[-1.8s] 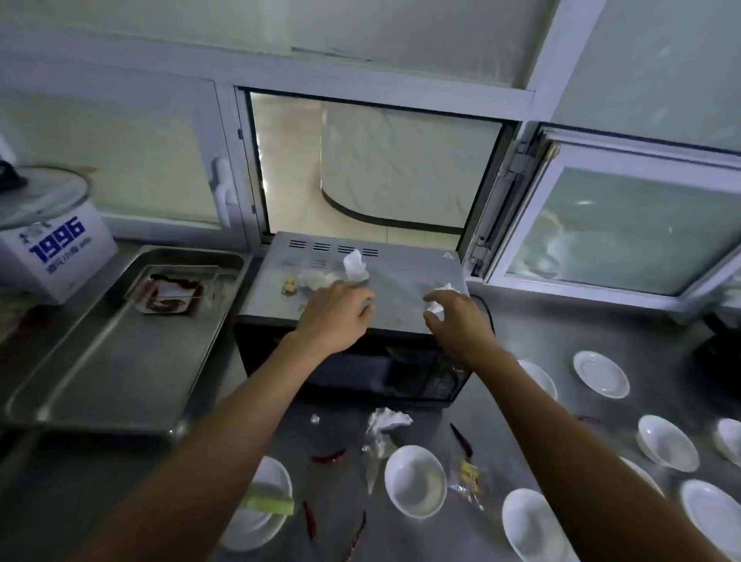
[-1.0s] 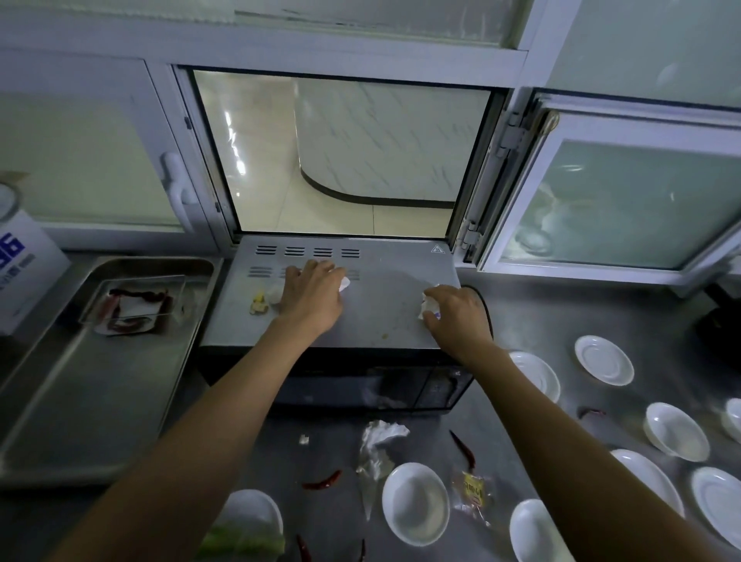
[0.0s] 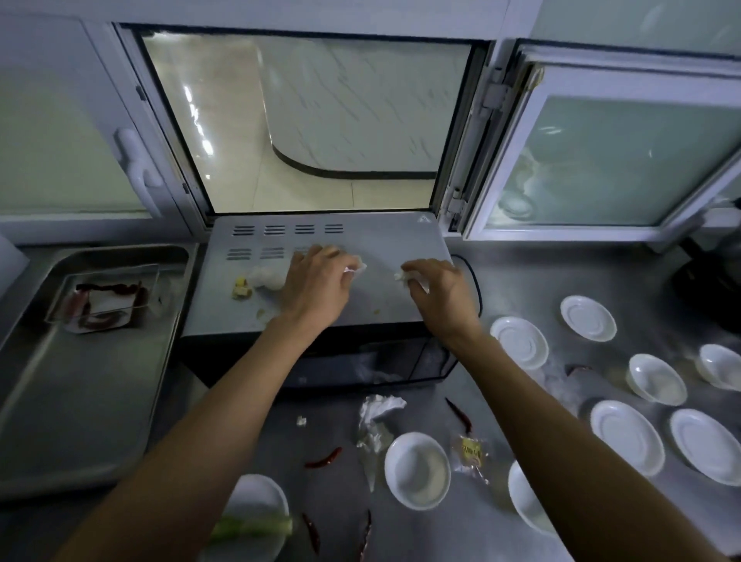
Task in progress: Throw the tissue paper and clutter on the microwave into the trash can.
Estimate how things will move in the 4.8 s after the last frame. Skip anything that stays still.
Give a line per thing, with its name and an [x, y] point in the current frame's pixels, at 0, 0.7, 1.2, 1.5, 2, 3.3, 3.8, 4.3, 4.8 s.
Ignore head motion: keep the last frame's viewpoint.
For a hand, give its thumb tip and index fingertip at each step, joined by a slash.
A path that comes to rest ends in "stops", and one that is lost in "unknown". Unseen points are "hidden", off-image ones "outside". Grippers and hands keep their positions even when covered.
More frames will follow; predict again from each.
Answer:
small crumpled white tissue: [357, 267] [448, 322] [654, 459] outside outside outside outside outside outside
small crumpled white tissue: [409, 276] [493, 335] [711, 504] outside outside outside outside outside outside
left hand: [347, 272]/[354, 262] [444, 336]/[449, 325] [691, 506]/[700, 501] outside outside outside outside outside outside
right hand: [413, 280]/[406, 268] [514, 348]/[506, 334] outside outside outside outside outside outside outside

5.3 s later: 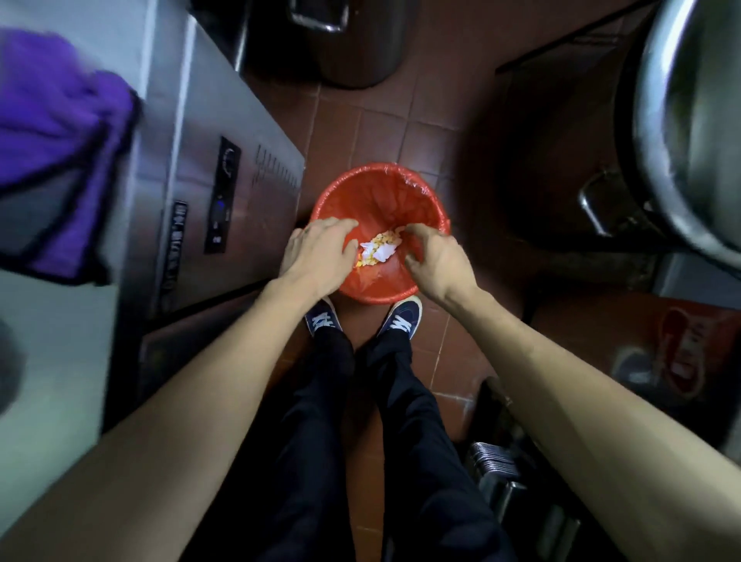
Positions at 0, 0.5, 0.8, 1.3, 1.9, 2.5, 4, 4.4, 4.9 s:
left hand: [353, 238]/[353, 217] [299, 220]/[291, 173] [133, 279]/[109, 205] outside unknown
right hand: [411, 255]/[408, 228] [366, 226]/[363, 183] [272, 256]/[260, 202] outside unknown

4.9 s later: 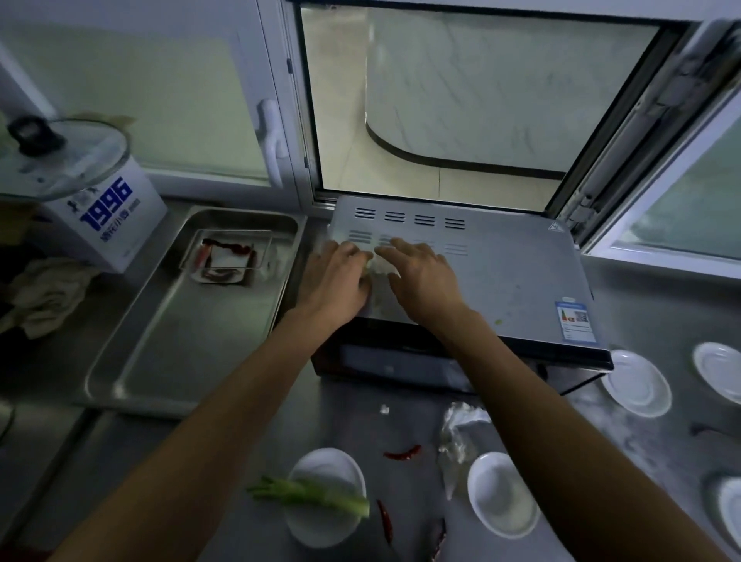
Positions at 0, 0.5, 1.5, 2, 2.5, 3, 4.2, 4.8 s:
stained white tissue wad: [381, 265] [374, 270] [508, 330] [703, 498] outside outside outside outside
yellow food scrap: hidden hidden [442, 302] [663, 462] outside hidden hidden outside
left hand: [366, 273]/[367, 253] [354, 264]/[356, 255] [436, 305]/[443, 297] [646, 469]/[659, 463] outside outside outside outside
right hand: [393, 274]/[380, 246] [389, 277]/[379, 262] [522, 344]/[504, 332] outside/[734, 538] outside outside outside outside

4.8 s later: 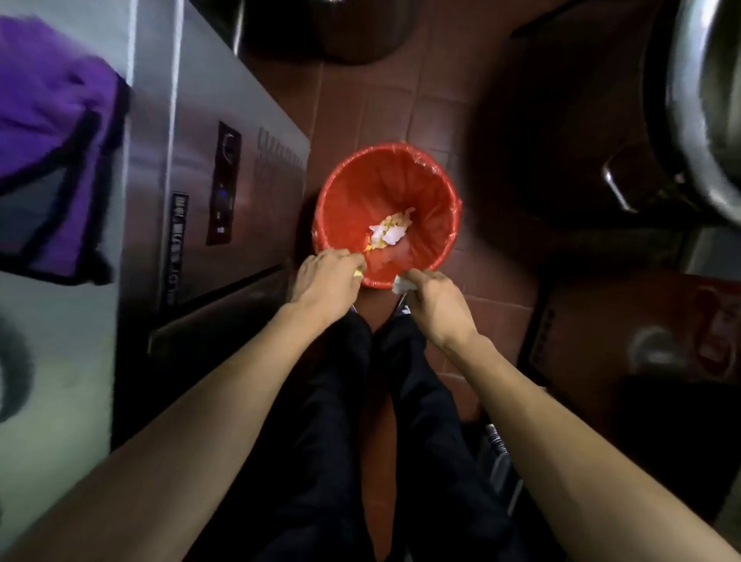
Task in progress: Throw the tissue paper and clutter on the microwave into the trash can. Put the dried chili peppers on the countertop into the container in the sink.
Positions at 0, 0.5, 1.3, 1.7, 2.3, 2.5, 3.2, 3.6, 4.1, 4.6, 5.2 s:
stained white tissue wad: [402, 285] [414, 249] [399, 219] [399, 219] [399, 219] [399, 219] [399, 219] hidden hidden hidden hidden
yellow food scrap: [358, 273] [368, 242] hidden hidden hidden hidden hidden hidden hidden hidden hidden
left hand: [358, 273]/[365, 267] [368, 242]/[373, 236] [371, 240]/[370, 226] [364, 232]/[359, 198] [131, 301]/[89, 224] outside outside outside outside outside outside
right hand: [413, 294]/[398, 289] [421, 250]/[410, 239] [416, 250]/[411, 228] [422, 230]/[416, 209] [249, 260]/[204, 201] [58, 362]/outside outside outside outside outside outside

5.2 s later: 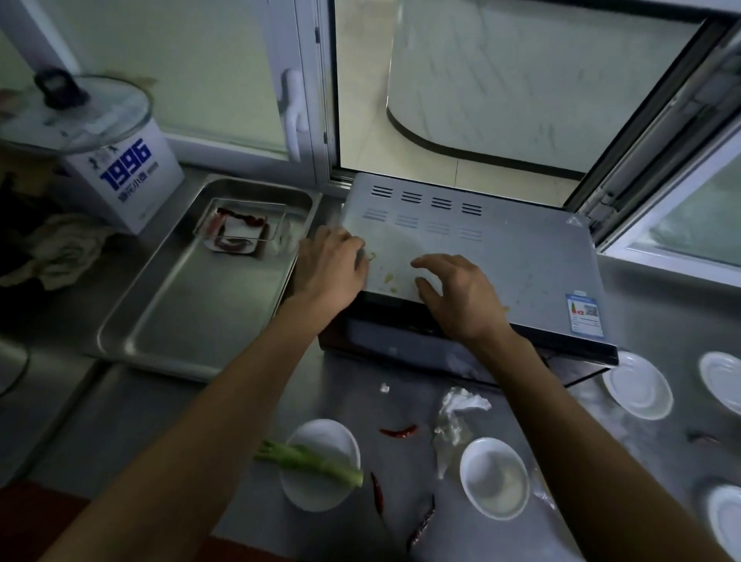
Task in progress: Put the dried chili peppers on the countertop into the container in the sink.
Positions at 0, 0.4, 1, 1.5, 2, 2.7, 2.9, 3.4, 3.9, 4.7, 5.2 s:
small pale food crumbs: [370, 255] [378, 253] hidden hidden [406, 345] hidden hidden hidden hidden [607, 557] outside
long crumpled white tissue: [453, 417] [453, 417] [453, 417] [453, 417] [453, 417] [453, 417] [453, 417] [441, 421] [460, 432] outside outside
left hand: [364, 252]/[358, 245] [372, 253]/[371, 254] [373, 254]/[374, 251] [370, 280]/[380, 272] [383, 340]/[394, 342] [399, 417]/[398, 418] [414, 425]/[400, 422] [414, 424]/[405, 418] [416, 415]/[417, 404] [575, 532]/[585, 540] outside
right hand: [422, 282]/[417, 264] [427, 283]/[421, 265] [443, 288]/[436, 272] [445, 299]/[436, 283] [459, 361]/[445, 346] [450, 444]/[447, 408] [443, 447]/[444, 401] [447, 424]/[441, 402] [473, 430]/[458, 414] outside outside

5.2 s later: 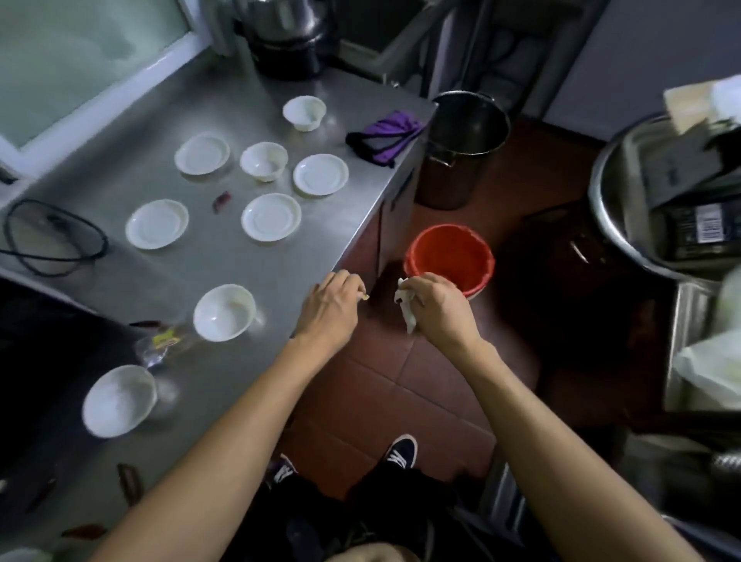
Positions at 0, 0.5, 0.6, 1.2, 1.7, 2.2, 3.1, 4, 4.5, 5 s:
small pale food crumbs: [364, 297] [424, 257] [426, 244] [450, 196] [474, 192] [446, 237] hidden hidden hidden hidden
long crumpled white tissue: [405, 304] [458, 284] [457, 276] [486, 239] [489, 246] [455, 287] [438, 286] stops
left hand: [355, 295]/[359, 296] [418, 254]/[419, 256] [419, 241]/[422, 243] [446, 192]/[446, 195] [469, 188]/[471, 190] [441, 234]/[444, 236] [437, 260]/[436, 260] [466, 176]/[460, 172] [421, 134]/[412, 127] [315, 207]/[299, 191]
right hand: [410, 292]/[402, 294] [469, 267]/[459, 258] [467, 255]/[457, 248] [497, 205]/[491, 204] [506, 206]/[501, 205] [467, 255]/[464, 254] [459, 274]/[459, 270] [488, 194]/[484, 196] [458, 132]/[447, 126] [364, 178]/[349, 156]

